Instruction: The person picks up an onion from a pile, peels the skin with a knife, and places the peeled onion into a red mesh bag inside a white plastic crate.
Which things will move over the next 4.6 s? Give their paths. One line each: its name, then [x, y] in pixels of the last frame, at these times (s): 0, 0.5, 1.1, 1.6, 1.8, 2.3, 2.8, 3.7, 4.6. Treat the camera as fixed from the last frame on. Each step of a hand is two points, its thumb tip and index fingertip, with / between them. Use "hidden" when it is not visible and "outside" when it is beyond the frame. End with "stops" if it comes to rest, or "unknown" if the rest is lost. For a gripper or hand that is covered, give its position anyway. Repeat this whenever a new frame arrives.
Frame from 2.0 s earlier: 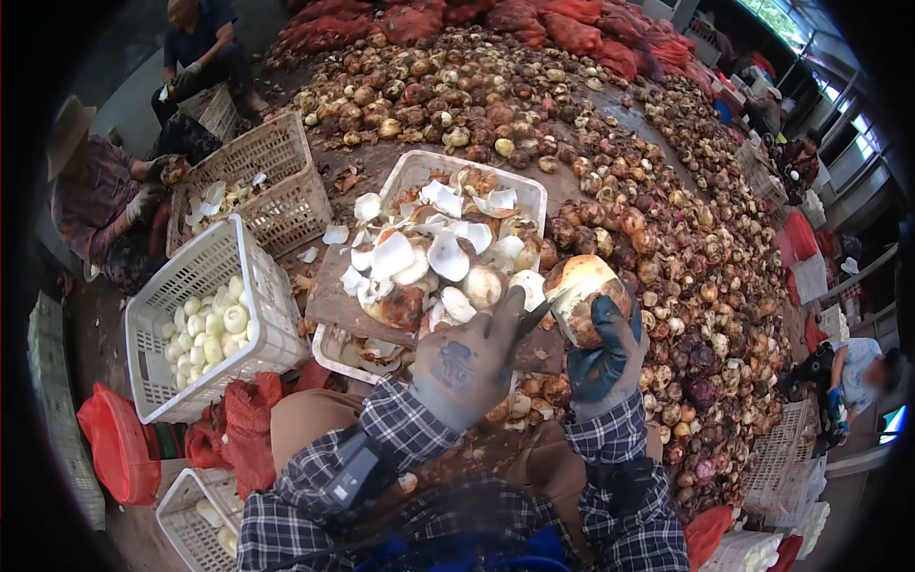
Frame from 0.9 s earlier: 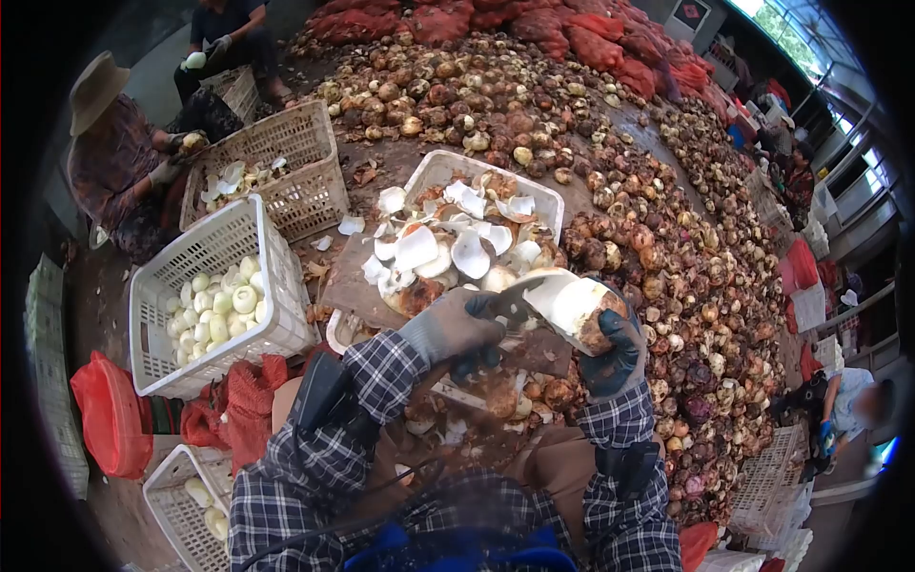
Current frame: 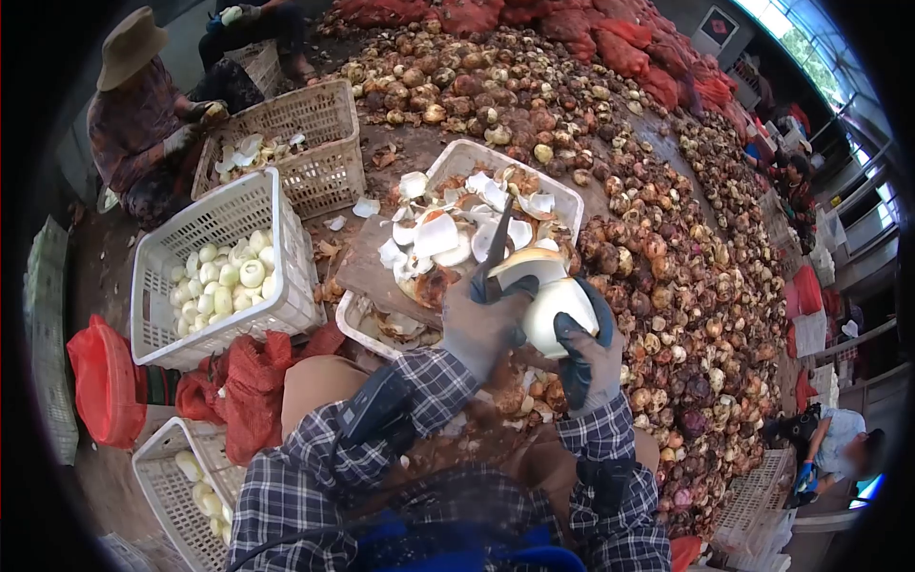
large white onion: [562, 317] [604, 320] [603, 306] [591, 332] [602, 318] [584, 328] [553, 341] [576, 325] [565, 314]
knife with wooden handle: [493, 260] [504, 272] [542, 312] [512, 312] [506, 277] [503, 278] [513, 284] [475, 246] [490, 266]
left hand: [527, 284]/[524, 266] [532, 290]/[522, 275] [533, 342]/[536, 291] [518, 337]/[532, 299] [517, 320]/[526, 278] [525, 309]/[520, 292] [526, 320]/[522, 297] [500, 271]/[491, 261] [512, 281]/[509, 271]
right hand: [571, 329]/[575, 288] [641, 337]/[612, 283] [612, 328]/[636, 275] [630, 336]/[591, 287] [650, 317]/[603, 285] [626, 324]/[581, 278] [561, 352]/[556, 293] [622, 331]/[571, 275] [605, 322]/[571, 285]

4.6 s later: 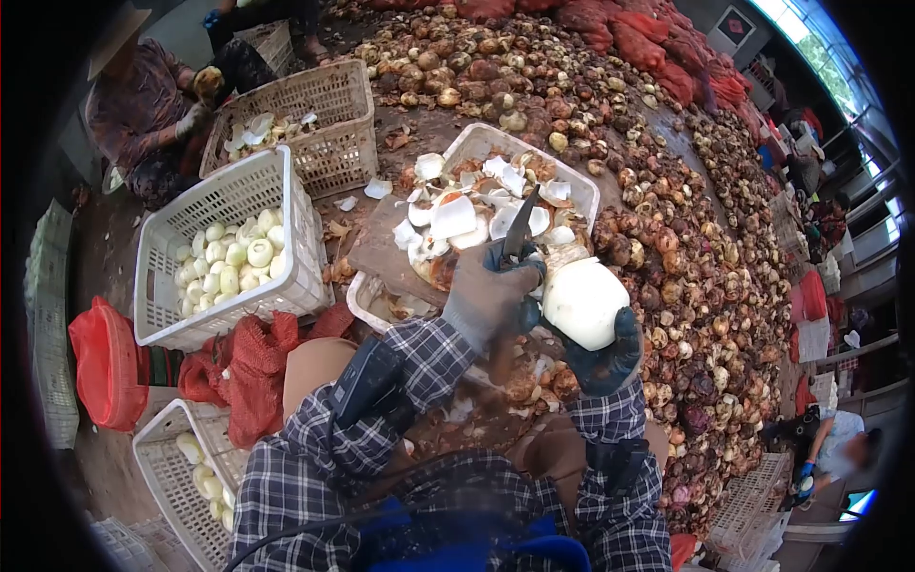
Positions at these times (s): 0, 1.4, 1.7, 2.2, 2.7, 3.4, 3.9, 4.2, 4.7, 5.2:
large white onion: [586, 303] [592, 319] [571, 317] [583, 344] [563, 325] [476, 392] [200, 471] [209, 468] [220, 467] [222, 451]
knife with wooden handle: [513, 250] [526, 267] [515, 253] [480, 225] [459, 298] [430, 401] [187, 487] [206, 482] [212, 483] hidden
left hand: [535, 267]/[532, 256] [551, 284]/[549, 248] [541, 278]/[539, 264] [528, 234]/[521, 223] [542, 340]/[536, 284] [445, 427]/[437, 337] [196, 491]/[173, 463] [209, 485]/[204, 472] [218, 486]/[218, 476] [219, 481]/[219, 473]
right hand: [627, 313]/[592, 274] [631, 324]/[599, 270] [619, 312]/[586, 279] [637, 303]/[559, 274] [621, 316]/[574, 289] [478, 435]/[500, 345] [208, 500]/[185, 439] [212, 486]/[201, 447] [219, 480]/[209, 447] [223, 463]/[211, 434]

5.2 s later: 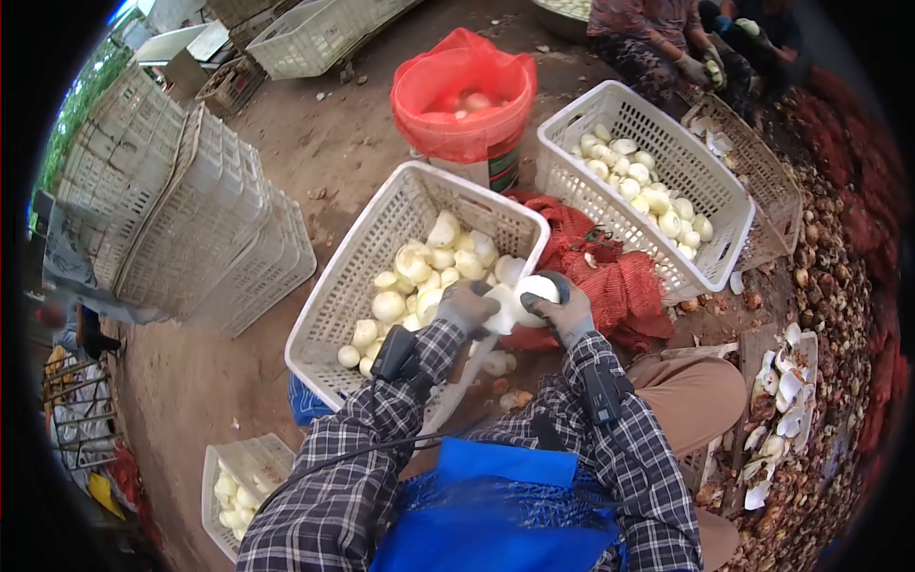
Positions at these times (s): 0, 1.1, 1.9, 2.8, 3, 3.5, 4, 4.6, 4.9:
large white onion: [536, 296] [533, 319] outside hidden hidden hidden hidden hidden hidden
knife with wooden handle: hidden [482, 290] [735, 472] [738, 531] [775, 499] [780, 478] [782, 462] [783, 428] [772, 450]
large brown-skinned onion: hidden hidden hidden [762, 460] [762, 460] [762, 460] [762, 460] [757, 459] [770, 490]
left hand: [499, 307]/[493, 297] [493, 312]/[490, 304] [741, 480]/[744, 481] [734, 547]/[717, 542] [774, 508]/[757, 511] [777, 493]/[762, 484] [779, 481]/[763, 472] [782, 448]/[767, 443] [773, 466]/[764, 455]
right hand: [527, 304]/[542, 273] [550, 307]/[524, 294] unknown

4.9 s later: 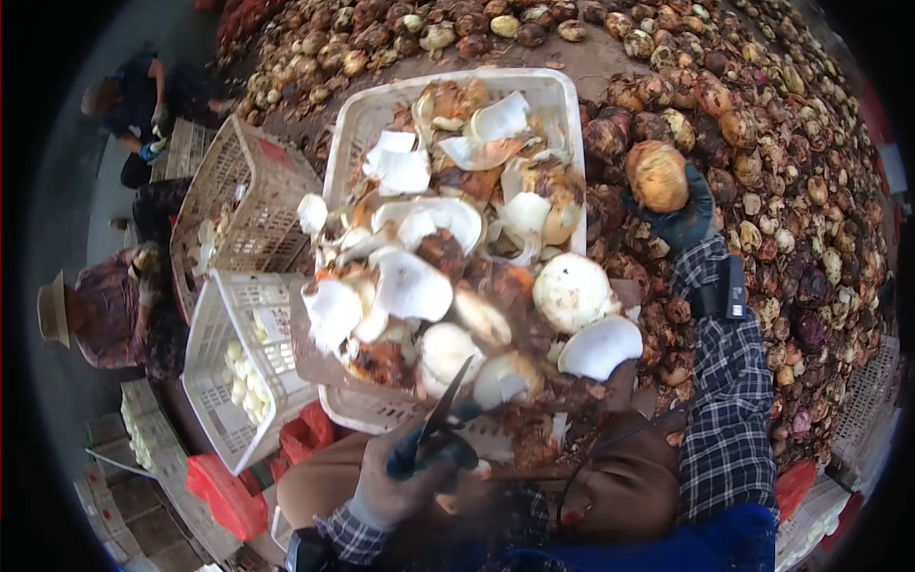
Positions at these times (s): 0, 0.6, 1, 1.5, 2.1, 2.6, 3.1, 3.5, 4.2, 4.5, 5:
knife with wooden handle: [433, 426] hidden hidden hidden [463, 460] [495, 464] [475, 438] [476, 432] [481, 410] hidden hidden
large brown-skinned onion: [656, 176] [575, 348] [473, 197] [511, 158] [533, 439] [525, 437] [487, 421] [489, 410] [479, 420] [482, 412] [518, 390]
left hand: [454, 461]/[458, 414] [499, 424]/[443, 363] [486, 251]/[449, 224] [398, 332]/[374, 297] [461, 484]/[454, 448] [488, 490]/[478, 449] [477, 470]/[455, 430] [483, 467]/[458, 443] [482, 451]/[460, 408] [488, 435]/[470, 401] [494, 451]/[477, 422]
right hand: [690, 168]/[653, 159] [595, 348]/[597, 286] [468, 170]/[481, 146] [556, 118]/[525, 107] [530, 461]/[566, 384] [543, 460]/[567, 376] [518, 409]/[518, 350] [514, 395]/[520, 349] [494, 398]/[500, 354] [504, 384]/[505, 340] [559, 361]/[546, 326]

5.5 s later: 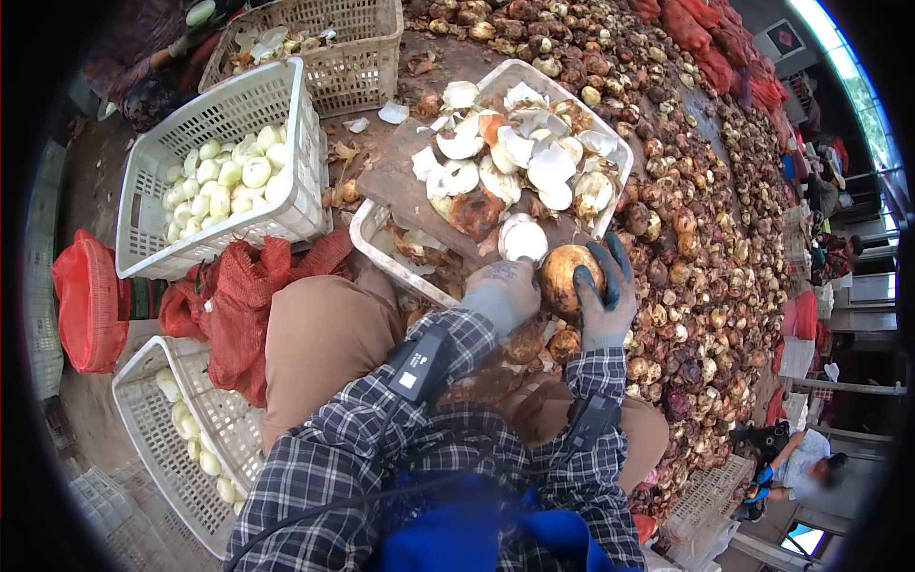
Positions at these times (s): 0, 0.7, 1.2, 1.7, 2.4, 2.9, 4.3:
knife with wooden handle: hidden [549, 296] [550, 294] [551, 291] hidden hidden [560, 220]
large brown-skinned onion: [570, 279] [571, 279] [571, 277] [571, 275] [566, 273] [570, 273] [615, 266]
left hand: [536, 287]/[519, 275] [543, 327]/[528, 296] [523, 303]/[513, 283] [539, 324]/[527, 298] [531, 310]/[521, 286] [524, 305]/[517, 284] [565, 244]/[561, 239]
right hand: [578, 273]/[599, 247] [606, 256]/[598, 241] [607, 257]/[597, 242] [607, 260]/[598, 244] [600, 258]/[600, 242] [604, 255]/[597, 242] [675, 286]/[628, 238]

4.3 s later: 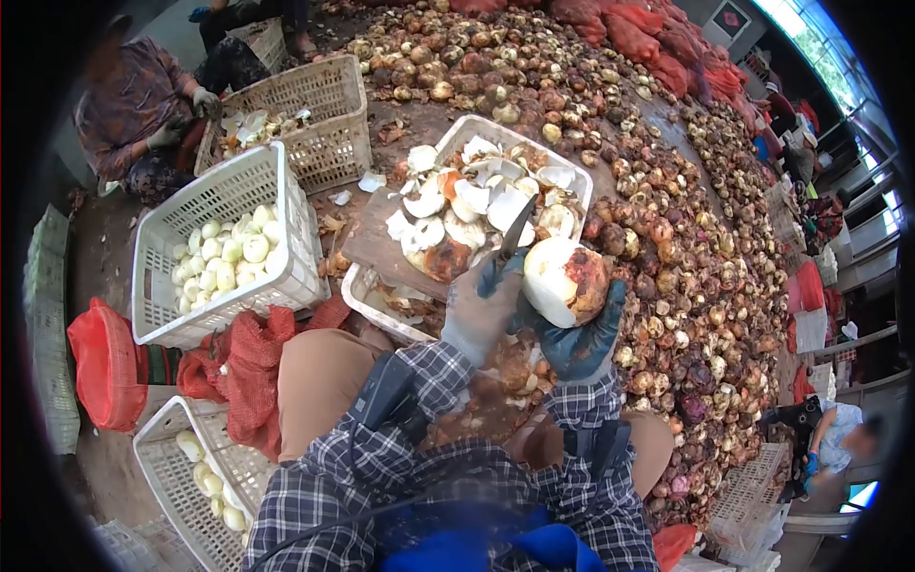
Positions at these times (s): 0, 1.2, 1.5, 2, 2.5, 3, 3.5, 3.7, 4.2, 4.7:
knife with wooden handle: [508, 252] [569, 315] [578, 317] [574, 312] [567, 293] [568, 305] [565, 300] [563, 295] stops
large brown-skinned onion: [566, 282] [629, 272] [638, 275] [633, 270] [615, 270] [619, 270] [621, 269] [616, 271] [622, 271] [625, 270]
left hand: [514, 271]/[514, 268] [520, 349]/[556, 291] [530, 352]/[561, 296] [537, 337]/[557, 279] [523, 309]/[539, 263] [529, 325]/[548, 269] [528, 315]/[546, 264] [525, 311]/[541, 260] [522, 323]/[540, 260] [523, 333]/[539, 265]
right hand: [625, 286]/[576, 254] [646, 325]/[658, 234] [680, 307]/[659, 249] [681, 301]/[651, 255] [662, 286]/[635, 254] [669, 289]/[638, 254] [670, 285]/[638, 249] [669, 292]/[638, 254] [658, 299]/[643, 258] [656, 300]/[652, 255]

